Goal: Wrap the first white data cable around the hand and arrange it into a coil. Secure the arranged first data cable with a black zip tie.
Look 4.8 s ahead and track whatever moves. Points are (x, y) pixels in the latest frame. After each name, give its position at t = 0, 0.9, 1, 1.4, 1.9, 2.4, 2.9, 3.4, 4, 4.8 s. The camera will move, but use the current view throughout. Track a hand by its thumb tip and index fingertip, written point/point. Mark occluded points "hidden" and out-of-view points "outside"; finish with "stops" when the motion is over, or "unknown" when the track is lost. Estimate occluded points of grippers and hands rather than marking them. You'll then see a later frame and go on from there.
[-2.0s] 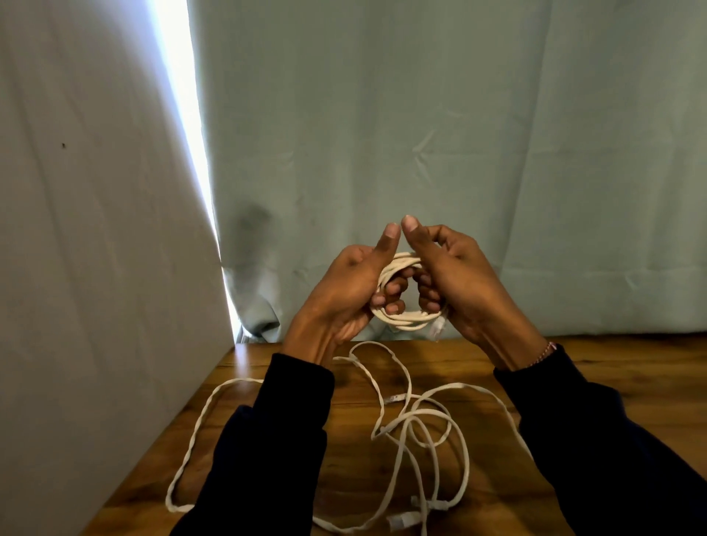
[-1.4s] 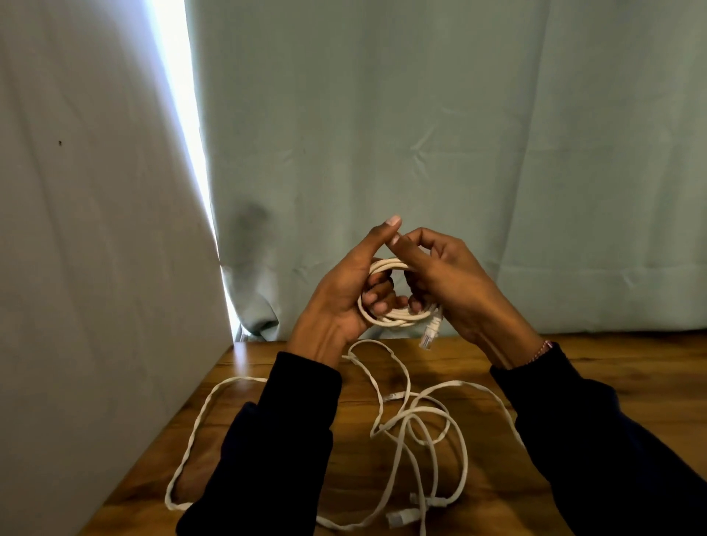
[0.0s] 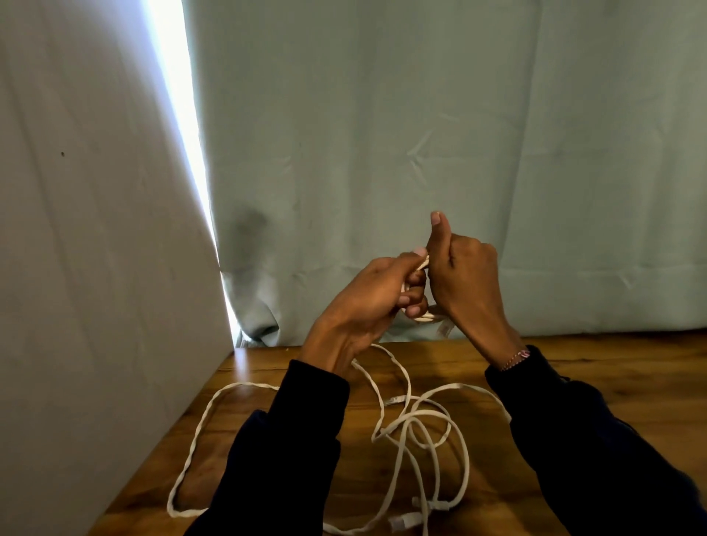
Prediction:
coiled white data cable: (423, 291) (427, 285) (433, 287) (466, 293) (501, 318) (494, 320) (465, 310) (447, 291) (437, 279) (445, 281)
black zip tie: hidden hidden (541, 385) (541, 385) (541, 385) (539, 384) (548, 345) (499, 236) (453, 275) (463, 295)
left hand: (421, 250)/(419, 286) (421, 246)/(431, 271) (422, 247)/(434, 271) (445, 255)/(449, 284) (483, 284)/(487, 310) (476, 287)/(479, 309) (449, 281)/(452, 302) (427, 262)/(433, 280) (416, 253)/(422, 267) (432, 250)/(438, 268)
right hand: (437, 216)/(432, 274) (436, 216)/(423, 260) (432, 220)/(420, 254) (522, 231)/(499, 229) (559, 344)/(546, 337) (541, 379)/(537, 378) (535, 326)/(533, 322) (490, 228)/(483, 215) (464, 256)/(460, 240) (450, 259)/(467, 257)

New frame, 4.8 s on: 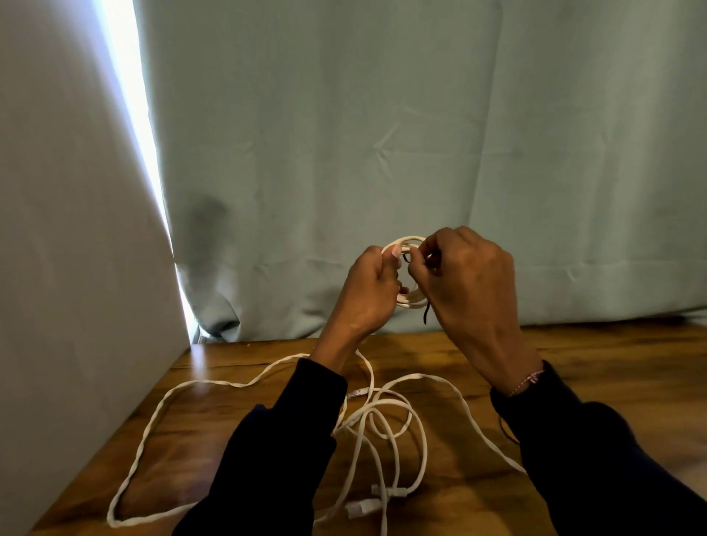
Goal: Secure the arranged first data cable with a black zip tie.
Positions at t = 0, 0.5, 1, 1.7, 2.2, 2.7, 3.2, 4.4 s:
coiled white data cable: (408, 273) (412, 275) (403, 289) (401, 287) (410, 285) (413, 285) (416, 284) (416, 278)
black zip tie: (421, 283) (407, 269) (399, 278) (401, 252) (423, 247) (426, 245) (429, 245) (432, 241)
left hand: (395, 241)/(401, 260) (388, 246)/(416, 260) (388, 250)/(395, 245) (385, 234)/(387, 233) (397, 221)/(400, 224) (400, 219)/(400, 222) (404, 221)/(402, 220) (407, 222)/(405, 219)
right hand: (412, 251)/(428, 249) (405, 262)/(420, 262) (391, 269)/(391, 267) (403, 244)/(400, 228) (422, 222)/(424, 217) stops

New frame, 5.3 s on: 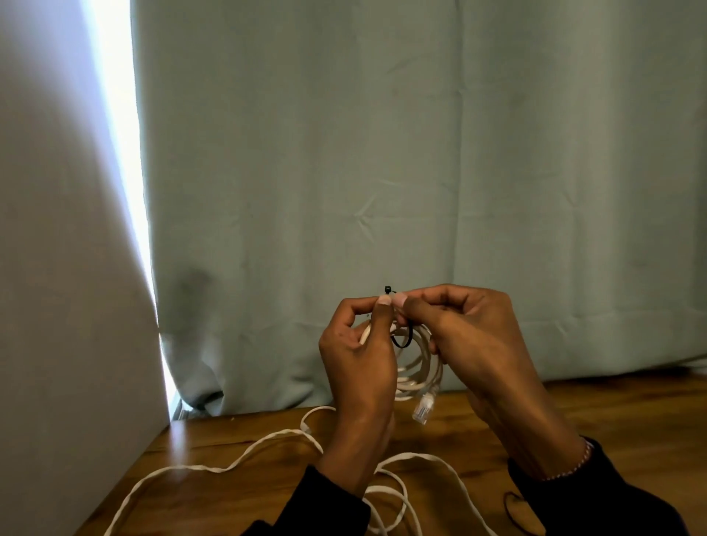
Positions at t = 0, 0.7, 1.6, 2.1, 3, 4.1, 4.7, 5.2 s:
coiled white data cable: (405, 360) (410, 362) (403, 352) (396, 356) (382, 364) (395, 365) (394, 363) (396, 356)
black zip tie: (401, 324) (405, 325) (405, 318) (402, 318) (380, 311) (387, 314) (385, 305) (394, 300)
left hand: (383, 294)/(387, 297) (390, 297)/(393, 294) (393, 294)/(396, 287) (391, 300)/(397, 293) (373, 300)/(379, 300) (390, 308)/(393, 299) (379, 301)/(392, 309) (372, 298)/(381, 305)
right hand: (401, 291)/(401, 297) (400, 292)/(402, 304) (401, 282)/(418, 282) (400, 283)/(397, 294) (379, 281)/(382, 287) (387, 287)/(385, 291) (395, 265)/(394, 268) (403, 266)/(404, 275)

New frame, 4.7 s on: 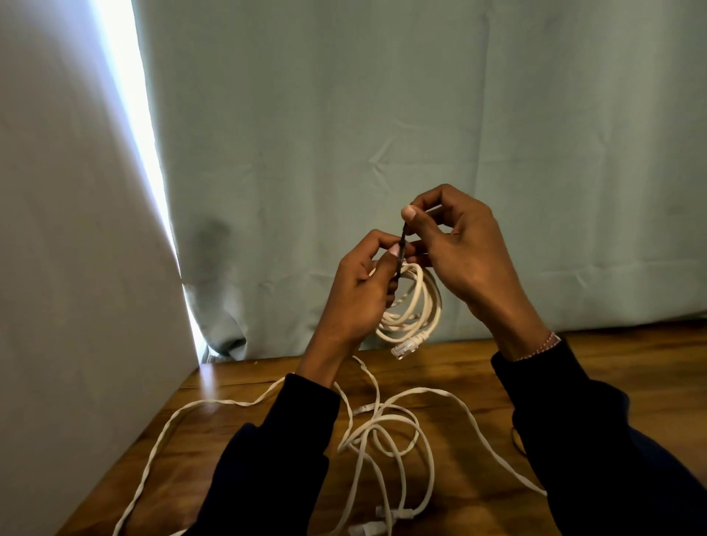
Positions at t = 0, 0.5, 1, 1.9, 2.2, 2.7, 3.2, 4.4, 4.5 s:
coiled white data cable: (409, 304) (411, 298) (418, 292) (433, 286) (431, 279) (433, 291) (426, 286) (409, 288) (405, 290)
black zip tie: (401, 248) (410, 243) (434, 235) (448, 222) (448, 221) (450, 225) (426, 229) (414, 229) (411, 233)
left hand: (395, 243)/(408, 252) (388, 240)/(396, 249) (450, 293)/(413, 248) (419, 245)/(436, 269) (411, 241)/(425, 262) (425, 249)/(441, 268) (394, 237)/(421, 274) (408, 253)/(408, 244) (409, 257)/(406, 250)
right hand: (411, 206)/(411, 209) (420, 207)/(420, 218) (445, 202)/(450, 211) (456, 187)/(452, 195) (463, 181)/(461, 194) (466, 186)/(463, 202) (424, 211)/(422, 219) (411, 215)/(417, 217) (407, 218)/(414, 221)

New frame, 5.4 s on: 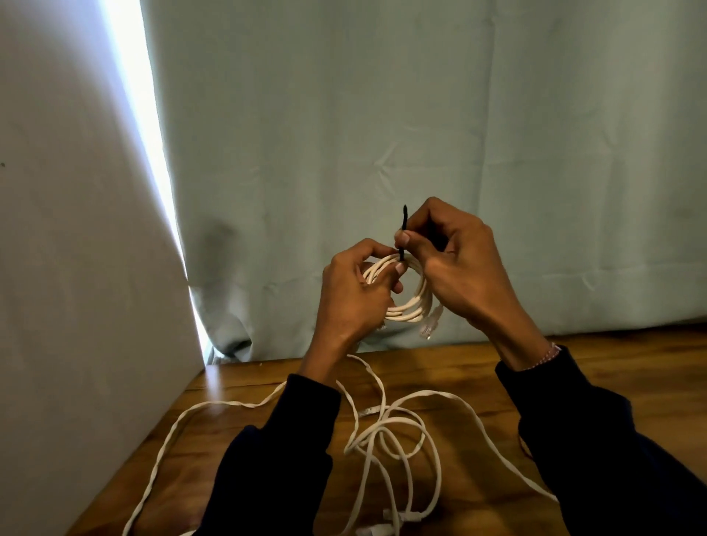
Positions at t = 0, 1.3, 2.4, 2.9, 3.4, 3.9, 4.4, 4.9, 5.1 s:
black zip tie: (402, 234) (392, 258) (402, 244) (405, 243) (406, 247) (407, 253) (394, 246) stops
left hand: (399, 261)/(397, 254) (388, 261)/(388, 257) (398, 253)/(398, 240) (397, 254)/(396, 240) (402, 257)/(401, 242) (409, 265)/(402, 245) (394, 256)/(389, 245) (388, 256)/(389, 249) (384, 253)/(389, 250)
right hand: (400, 231)/(405, 233) (395, 271)/(391, 261) (393, 259)/(396, 238) (403, 242)/(416, 225) (408, 232)/(407, 232) (407, 235)/(404, 231) (404, 241)/(400, 237) (399, 252)/(400, 243) (401, 261)/(400, 251)

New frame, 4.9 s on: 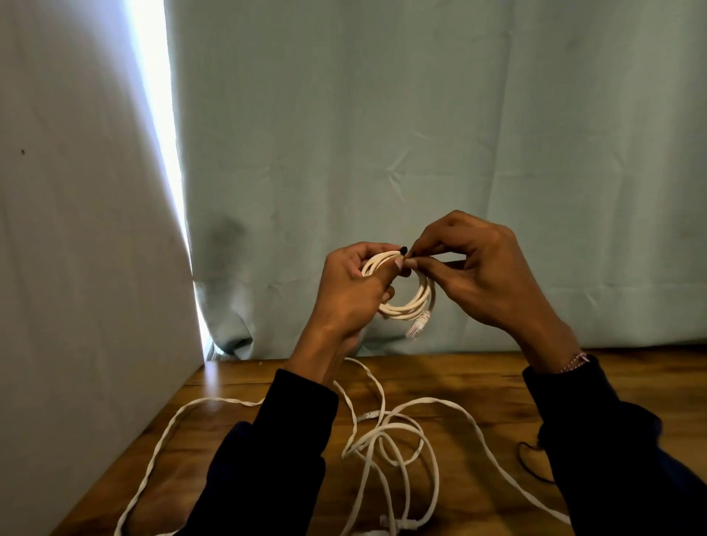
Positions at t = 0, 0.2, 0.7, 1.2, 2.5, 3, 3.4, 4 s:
coiled white data cable: (399, 286) (398, 286) (395, 286) (412, 291) (401, 284) (404, 287) (407, 286) (414, 289)
black zip tie: (404, 252) (401, 252) (402, 252) (423, 251) (412, 247) (418, 254) (422, 252) (427, 258)
left hand: (397, 261)/(398, 254) (394, 258)/(398, 255) (399, 255)/(400, 248) (419, 261)/(416, 254) (404, 254)/(409, 248) (413, 259)/(413, 245) (415, 259)/(415, 243) (430, 266)/(417, 231)
right hand: (410, 258)/(410, 248) (410, 267)/(410, 257) (404, 267)/(408, 256) (430, 229)/(440, 227) (435, 254)/(419, 244) (422, 254)/(438, 212) (432, 254)/(446, 209) (444, 261)/(449, 239)

